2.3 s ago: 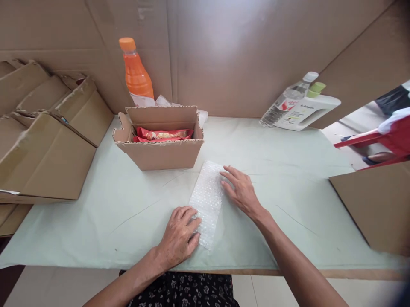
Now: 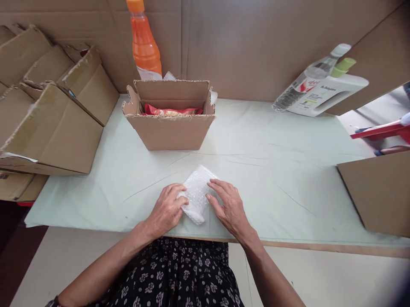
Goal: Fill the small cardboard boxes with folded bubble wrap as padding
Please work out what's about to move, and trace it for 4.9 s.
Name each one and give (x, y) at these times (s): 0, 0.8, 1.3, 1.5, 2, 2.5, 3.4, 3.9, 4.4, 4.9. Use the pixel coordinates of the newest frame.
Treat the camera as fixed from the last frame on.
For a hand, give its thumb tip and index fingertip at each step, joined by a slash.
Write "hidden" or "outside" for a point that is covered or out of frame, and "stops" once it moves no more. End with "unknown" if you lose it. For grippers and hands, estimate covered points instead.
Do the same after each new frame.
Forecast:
bubble wrap strip: (197, 194) (185, 190) (190, 192) (191, 188) (189, 187) (170, 184) (164, 85) (174, 110) (177, 113) (172, 110)
left hand: (176, 203)/(187, 204) (145, 198)/(152, 192) (153, 195)/(154, 194) (154, 193)/(152, 177) (159, 193)/(166, 189) (155, 182)/(156, 195) (132, 98)/(146, 95) (154, 102)/(163, 110) (160, 103)/(166, 109) (148, 94)/(157, 99)
right hand: (207, 192)/(204, 182) (218, 186)/(219, 182) (218, 192)/(220, 188) (220, 192)/(230, 174) (213, 190)/(213, 174) (183, 188)/(176, 181) (195, 87)/(184, 86) (196, 104)/(195, 110) (191, 109)/(190, 117) (178, 106)/(173, 107)

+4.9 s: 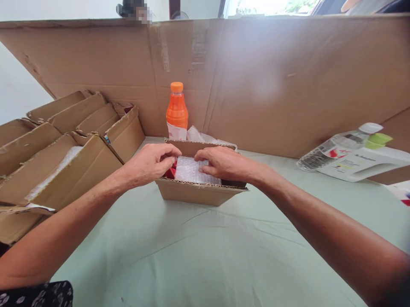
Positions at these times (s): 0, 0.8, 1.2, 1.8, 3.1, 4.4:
bubble wrap strip: (195, 171) (223, 285) outside (214, 301) (217, 287) (205, 274)
left hand: (176, 159)/(182, 161) (198, 266)/(204, 253) (211, 232)/(211, 235) outside outside (197, 292)/(198, 274)
right hand: (201, 167)/(196, 164) (237, 276)/(230, 228) outside outside outside outside

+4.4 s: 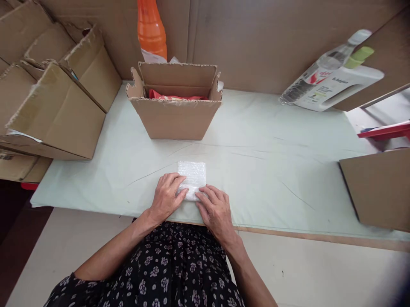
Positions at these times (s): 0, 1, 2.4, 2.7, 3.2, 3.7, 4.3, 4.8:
bubble wrap strip: (192, 180) (188, 196) (189, 110) (189, 110) (189, 110) (189, 110) (189, 110) hidden
cardboard box with red snack packets: (176, 104) (176, 104) (176, 104) (176, 104) (184, 125) (120, 94) (116, 70) (112, 74)
left hand: (186, 189)/(187, 180) (183, 196)/(183, 172) (146, 120)/(134, 88) (148, 127)/(138, 111) (164, 179)/(153, 152) (146, 142)/(128, 121) (146, 116)/(135, 105) (142, 116)/(136, 107)
right hand: (200, 201)/(195, 196) (192, 203)/(187, 190) unknown

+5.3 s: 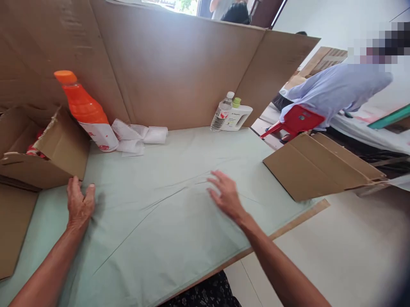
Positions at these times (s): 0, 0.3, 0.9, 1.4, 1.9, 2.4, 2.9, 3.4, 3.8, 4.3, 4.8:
cardboard box with white carton: (317, 166) (314, 166) (247, 176) (194, 184) (131, 189) (130, 197) (123, 197) (124, 199) (127, 195) (115, 183) (138, 154)
bubble wrap strip: (131, 148) (131, 148) (131, 148) (131, 148) (131, 148) (130, 145) (189, 148) (187, 153) stops
large bubble wrap sheet: (127, 131) (127, 131) (127, 131) (127, 131) (127, 131) (127, 131) (127, 131) (125, 128) (168, 122) (183, 131) (183, 131)
right hand: (211, 187)/(207, 179) (315, 158)/(333, 147) (260, 178)/(254, 176) (231, 205)/(229, 195) (172, 199)/(169, 196) (140, 145)/(135, 147) (197, 144)/(196, 144) (136, 137)/(133, 136) (179, 136)/(177, 137) (158, 191)/(153, 174) (192, 146)/(189, 133)

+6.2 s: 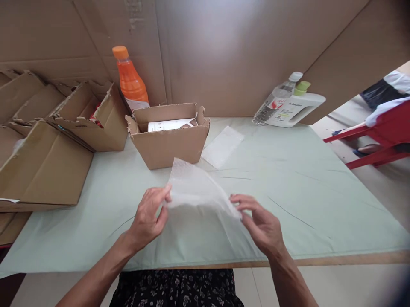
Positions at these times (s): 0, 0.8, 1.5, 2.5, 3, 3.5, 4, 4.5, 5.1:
cardboard box with white carton: (169, 136) (169, 136) (171, 135) (179, 125) stops
bubble wrap strip: (222, 147) (222, 147) (222, 147) (206, 166) (207, 167) (212, 169) (211, 220) (209, 190) (208, 193)
large bubble wrap sheet: (200, 189) (194, 230) (197, 213) (192, 223) (185, 220) (185, 220) (185, 220) (185, 220) (182, 218)
left hand: (164, 206)/(173, 188) (169, 226)/(173, 194) (154, 158)/(145, 145) (166, 212)/(166, 211) (154, 213)/(153, 197) (185, 165)/(188, 166) (175, 215)/(179, 201) (178, 187)/(182, 175) (159, 247)/(177, 230)
right hand: (239, 212)/(234, 210) (217, 215)/(207, 201) (201, 153)/(199, 142) (209, 173)/(207, 167) (219, 178)/(220, 173) (230, 161)/(232, 164) (240, 219)/(242, 216) (229, 190)/(231, 184) (215, 243)/(202, 241)

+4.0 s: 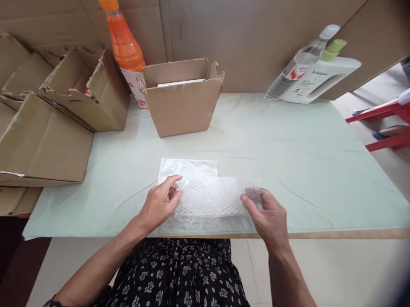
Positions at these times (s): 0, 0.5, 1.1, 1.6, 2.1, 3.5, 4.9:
bubble wrap strip: (215, 196) (213, 170) (212, 172) (212, 172) (231, 162) (230, 173) (236, 169)
large bubble wrap sheet: (187, 183) (187, 183) (185, 196) (197, 175) (196, 170) (194, 191) (206, 187)
left hand: (178, 191)/(183, 178) (182, 167)/(186, 155) (164, 219)/(180, 205) (176, 169)/(182, 159) (175, 165)/(177, 154) (169, 184)/(169, 186) (183, 194)/(192, 180)
right hand: (244, 195)/(246, 193) (235, 169)/(237, 164) (217, 218)/(205, 216) (224, 169)/(222, 165) (218, 172)/(215, 165) (220, 164)/(211, 164) (196, 207)/(193, 192)

